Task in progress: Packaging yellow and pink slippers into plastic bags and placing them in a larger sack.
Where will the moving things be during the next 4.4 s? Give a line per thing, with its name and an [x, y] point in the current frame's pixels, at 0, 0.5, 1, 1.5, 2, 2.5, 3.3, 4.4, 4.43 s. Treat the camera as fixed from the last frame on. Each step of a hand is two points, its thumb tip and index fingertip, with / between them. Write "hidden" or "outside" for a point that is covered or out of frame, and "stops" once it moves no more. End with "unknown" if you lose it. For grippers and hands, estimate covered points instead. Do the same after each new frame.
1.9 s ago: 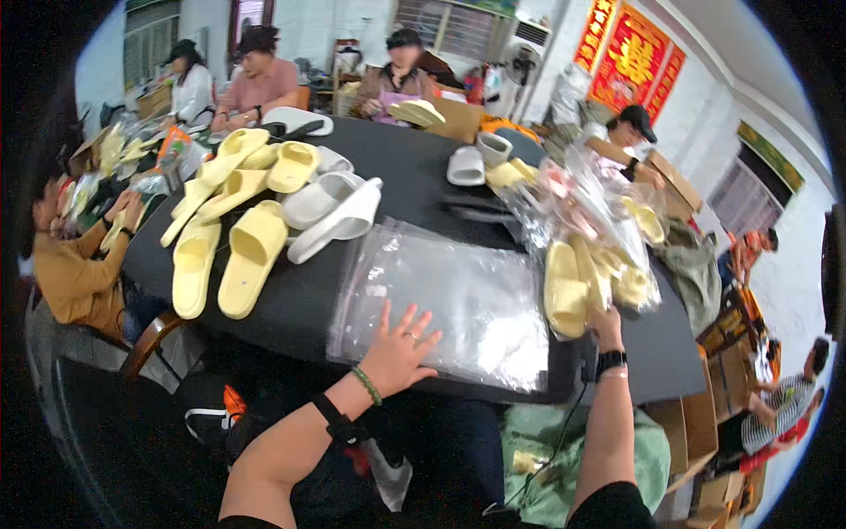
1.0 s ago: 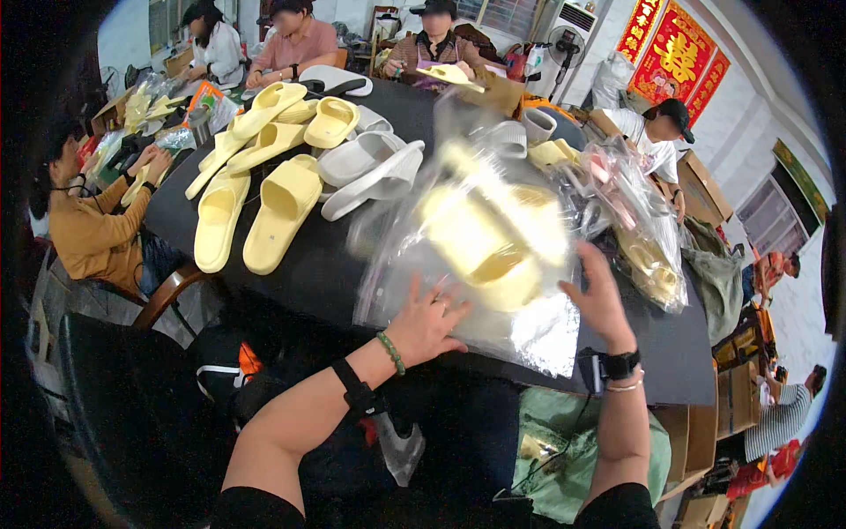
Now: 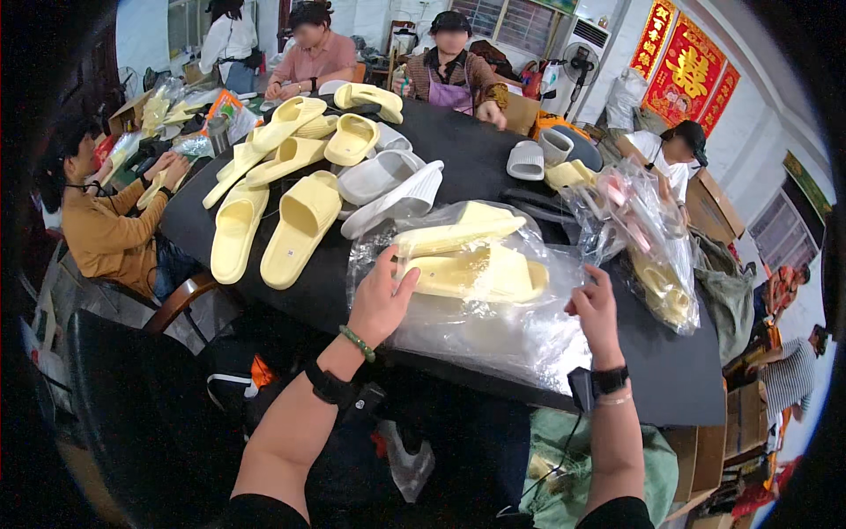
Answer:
pair of yellow slippers: [469, 255] [495, 298] [490, 294] [497, 289] [487, 292] [501, 292] [494, 290] [505, 298] [506, 298]
clear plastic bag: [465, 264] [494, 293] [492, 292] [493, 291] [488, 298] stops
left hand: [414, 274]/[394, 248] [425, 238]/[421, 259] [450, 240]/[440, 254] [449, 239]/[439, 254] [425, 213]/[430, 242] [424, 254]/[419, 266] [420, 207]/[432, 220] [487, 320]/[498, 304] [488, 320]/[497, 306]
right hand: [572, 294]/[580, 271] [587, 310]/[589, 295] [557, 266]/[553, 267] [557, 268]/[555, 277] [556, 270]/[552, 278] [564, 266]/[558, 276] stops

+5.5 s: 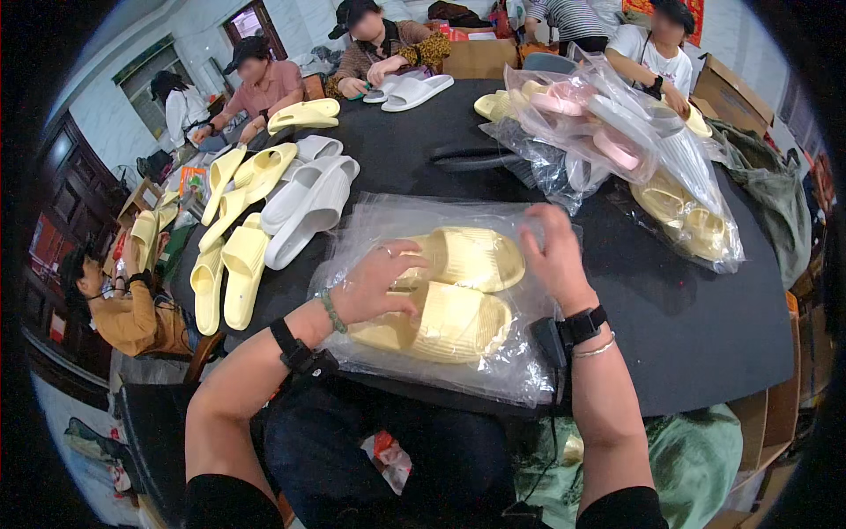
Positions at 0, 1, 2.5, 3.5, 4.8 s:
pair of yellow slippers: [443, 291] [319, 270] [399, 276] [399, 271] [360, 153]
left hand: [416, 304]/[425, 269] [314, 270]/[309, 262] [368, 286]/[368, 276] [382, 261]/[384, 258] unknown
right hand: [525, 231]/[535, 211] [504, 259]/[532, 223] unknown

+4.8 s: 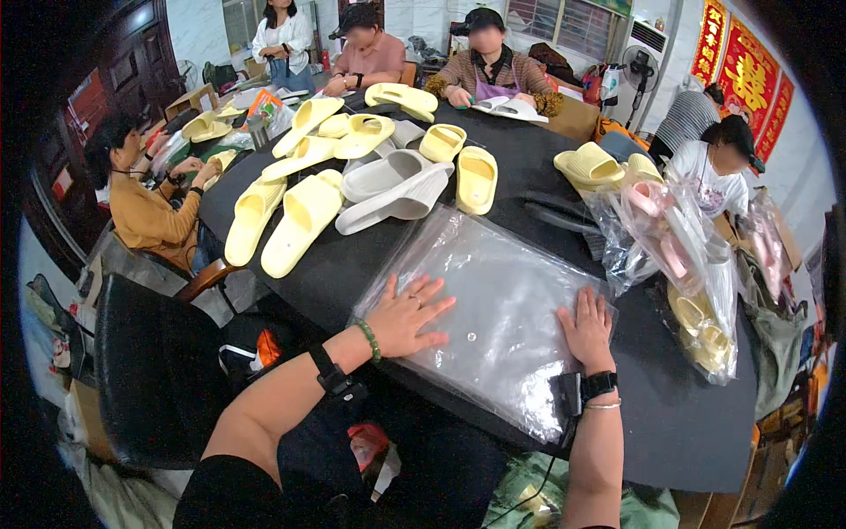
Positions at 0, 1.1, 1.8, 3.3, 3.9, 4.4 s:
pair of pink slippers: [657, 227] [657, 227] [657, 227] [657, 227] [676, 231] [621, 336]
clear plastic bag: [657, 227] [657, 227] [657, 227] [665, 223] [688, 224] [629, 317]
right hand: [562, 313]/[585, 291] [486, 409]/[507, 355] [487, 404]/[509, 355] [689, 257]/[690, 255] [790, 212]/[777, 198] [674, 213]/[663, 180]

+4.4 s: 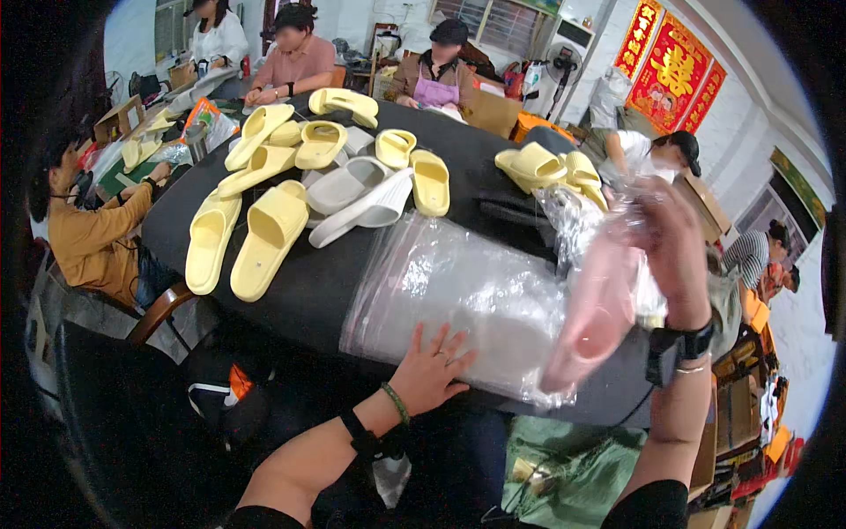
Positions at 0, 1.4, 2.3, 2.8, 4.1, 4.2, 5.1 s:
pair of pink slippers: [598, 304] [485, 306] [478, 305] [474, 307] [480, 311] [480, 311] [335, 214]
clear plastic bag: [603, 288] [468, 303] [453, 300] [449, 303] [472, 306] [471, 306] [457, 299]
left hand: [464, 389]/[472, 354] [462, 388]/[465, 357] [437, 359]/[443, 344] [415, 265]/[381, 245] [470, 307]/[494, 290] [470, 305]/[493, 291] [328, 193]/[335, 189]
right hand: [635, 209]/[625, 184] [548, 392]/[550, 349] [522, 375]/[542, 292] [521, 377]/[544, 292] [521, 379]/[547, 294] [521, 380]/[546, 294] [517, 383]/[535, 307]

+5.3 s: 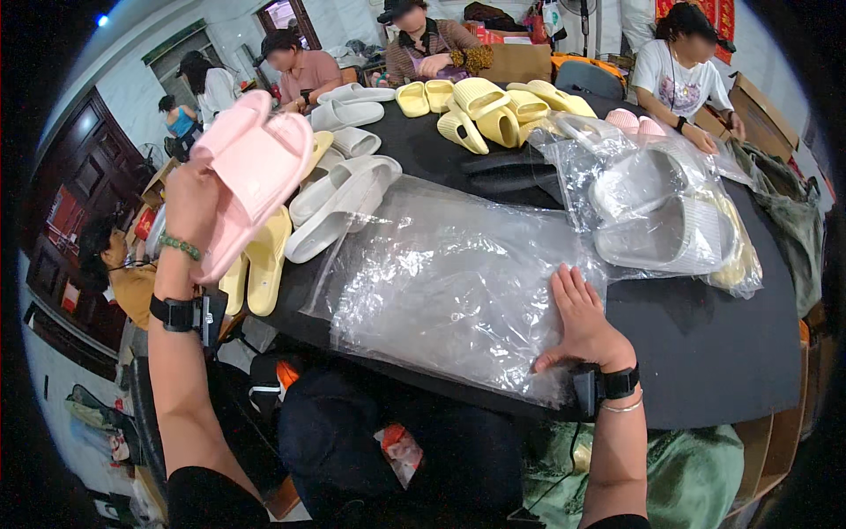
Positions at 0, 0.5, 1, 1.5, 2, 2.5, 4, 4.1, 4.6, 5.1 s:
pair of pink slippers: [251, 172] [456, 257] [442, 271] [457, 265] [456, 260] [414, 141] stops
clear plastic bag: [452, 280] [479, 287] stops
left hand: [215, 174]/[215, 170] [429, 251]/[435, 245] [424, 270]/[430, 254] [438, 270]/[441, 248] [434, 253]/[433, 253] [416, 201]/[421, 173] [447, 358]/[446, 317] stops
right hand: [538, 374]/[559, 274] [541, 375]/[563, 273] [543, 373]/[562, 273] [550, 366]/[567, 274] [503, 391]/[534, 327] unknown

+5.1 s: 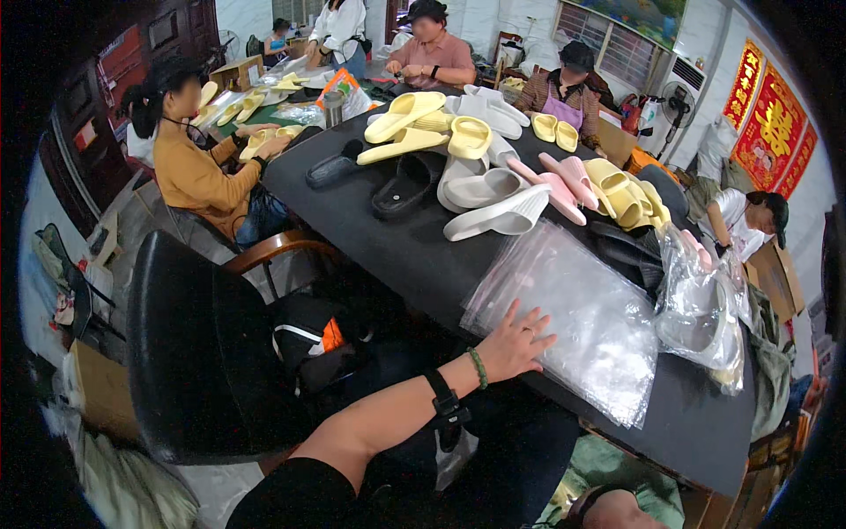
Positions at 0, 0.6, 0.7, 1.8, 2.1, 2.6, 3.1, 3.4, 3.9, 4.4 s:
large green woven sack: [608, 476] [608, 476] [608, 476] outside outside outside [590, 525] outside [579, 523] [579, 523]
right hand: outside [612, 490]/[610, 492] [616, 484]/[613, 485] outside outside outside [703, 528]/[699, 518] outside [613, 517]/[640, 517] outside

